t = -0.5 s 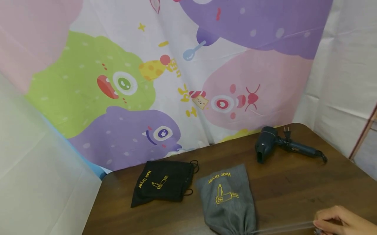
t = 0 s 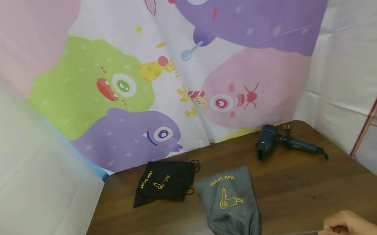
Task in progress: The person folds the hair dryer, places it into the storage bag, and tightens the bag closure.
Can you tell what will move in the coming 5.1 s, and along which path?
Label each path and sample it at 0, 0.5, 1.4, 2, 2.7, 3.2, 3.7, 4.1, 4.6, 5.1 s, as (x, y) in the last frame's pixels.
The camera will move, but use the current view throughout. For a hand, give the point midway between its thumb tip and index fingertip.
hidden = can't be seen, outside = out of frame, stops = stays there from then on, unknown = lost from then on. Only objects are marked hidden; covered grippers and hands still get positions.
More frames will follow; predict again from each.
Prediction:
dark teal folding hair dryer: (279, 142) (279, 142) (279, 142) (279, 142) (279, 142) (279, 141) (279, 141) (278, 140) (276, 136) (270, 132)
right hand: (320, 227) (310, 195) (303, 154) (295, 136) (304, 141) (305, 145) (301, 150) (301, 149) (300, 146) (294, 141)

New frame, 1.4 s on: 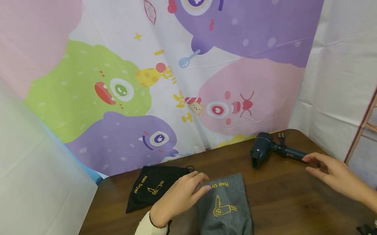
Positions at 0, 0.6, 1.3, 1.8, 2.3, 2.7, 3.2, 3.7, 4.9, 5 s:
dark teal folding hair dryer: (273, 148) (273, 148) (273, 148) (273, 148) (273, 148) (273, 148) (271, 143) (264, 139) (245, 139) (243, 142)
left hand: (207, 182) (226, 162) (244, 151) (250, 140) (253, 149) (254, 145) (254, 140) (247, 137) (226, 141) (223, 142)
right hand: (296, 162) (289, 144) (297, 149) (298, 153) (295, 158) (295, 156) (294, 153) (288, 149) (277, 145) (276, 146)

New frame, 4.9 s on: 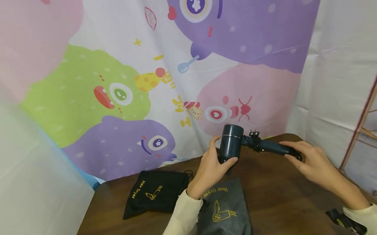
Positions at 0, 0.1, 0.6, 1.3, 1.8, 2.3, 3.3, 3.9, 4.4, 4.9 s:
dark teal folding hair dryer: (243, 143) (242, 146) (228, 166) (222, 184) (221, 186) (222, 191) (220, 185) (221, 185) (221, 190) (220, 191)
left hand: (225, 144) (222, 146) (208, 157) (201, 173) (202, 177) (205, 185) (202, 180) (202, 179) (202, 180) (202, 183)
right hand: (275, 149) (274, 150) (265, 160) (257, 171) (253, 174) (250, 182) (248, 175) (248, 176) (241, 183) (239, 185)

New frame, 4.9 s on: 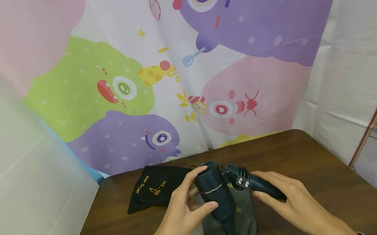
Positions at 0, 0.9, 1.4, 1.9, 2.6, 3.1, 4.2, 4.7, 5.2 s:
dark teal folding hair dryer: (227, 188) (225, 187) (224, 186) (227, 188) (230, 194) (220, 184) (230, 181) (229, 182) (227, 188)
black drawstring bag: (156, 188) (156, 188) (156, 188) (156, 188) (156, 188) (156, 188) (156, 188) (160, 185) (164, 184)
left hand: (208, 180) (205, 179) (204, 176) (206, 178) (209, 182) (196, 174) (182, 175) (176, 194) (162, 174)
right hand: (246, 182) (245, 183) (246, 183) (245, 185) (245, 189) (246, 181) (250, 172) (249, 173) (246, 176)

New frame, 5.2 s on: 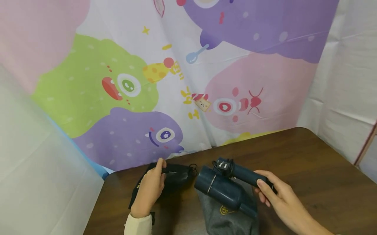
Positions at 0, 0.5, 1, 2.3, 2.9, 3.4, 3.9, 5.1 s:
dark teal folding hair dryer: (230, 185) (223, 194) (211, 207) (209, 194) (202, 212) (203, 203) (203, 205) (198, 224)
black drawstring bag: (168, 180) (170, 177) (181, 184) (150, 202) (160, 206) (160, 225) (157, 227) (142, 210)
left hand: (165, 171) (165, 168) (182, 183) (172, 199) (173, 201) (165, 199) (167, 193) (172, 200)
right hand: (249, 174) (244, 179) (231, 185) (229, 183) (224, 190) (226, 188) (224, 185) (218, 200)

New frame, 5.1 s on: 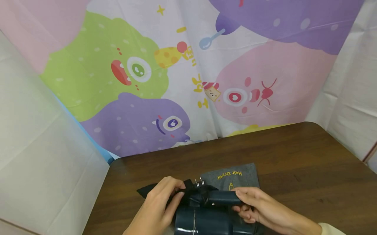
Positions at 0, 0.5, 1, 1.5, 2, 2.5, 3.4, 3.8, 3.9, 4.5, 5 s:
dark teal folding hair dryer: (207, 212) (209, 200) (214, 199) (215, 193) (215, 188) (208, 201) (211, 211) (212, 214) (211, 215) (211, 216) (204, 220)
black drawstring bag: (165, 197) (167, 195) (169, 192) (177, 194) (173, 188) (181, 215) (173, 216) (161, 210) (161, 209) (169, 201) (175, 207)
left hand: (183, 188) (173, 193) (178, 193) (179, 193) (181, 197) (179, 189) (192, 184) (195, 186) (195, 187) (198, 190) (193, 185)
right hand: (228, 190) (229, 185) (233, 183) (235, 182) (236, 181) (230, 184) (226, 191) (225, 194) (223, 199) (224, 204) (217, 214)

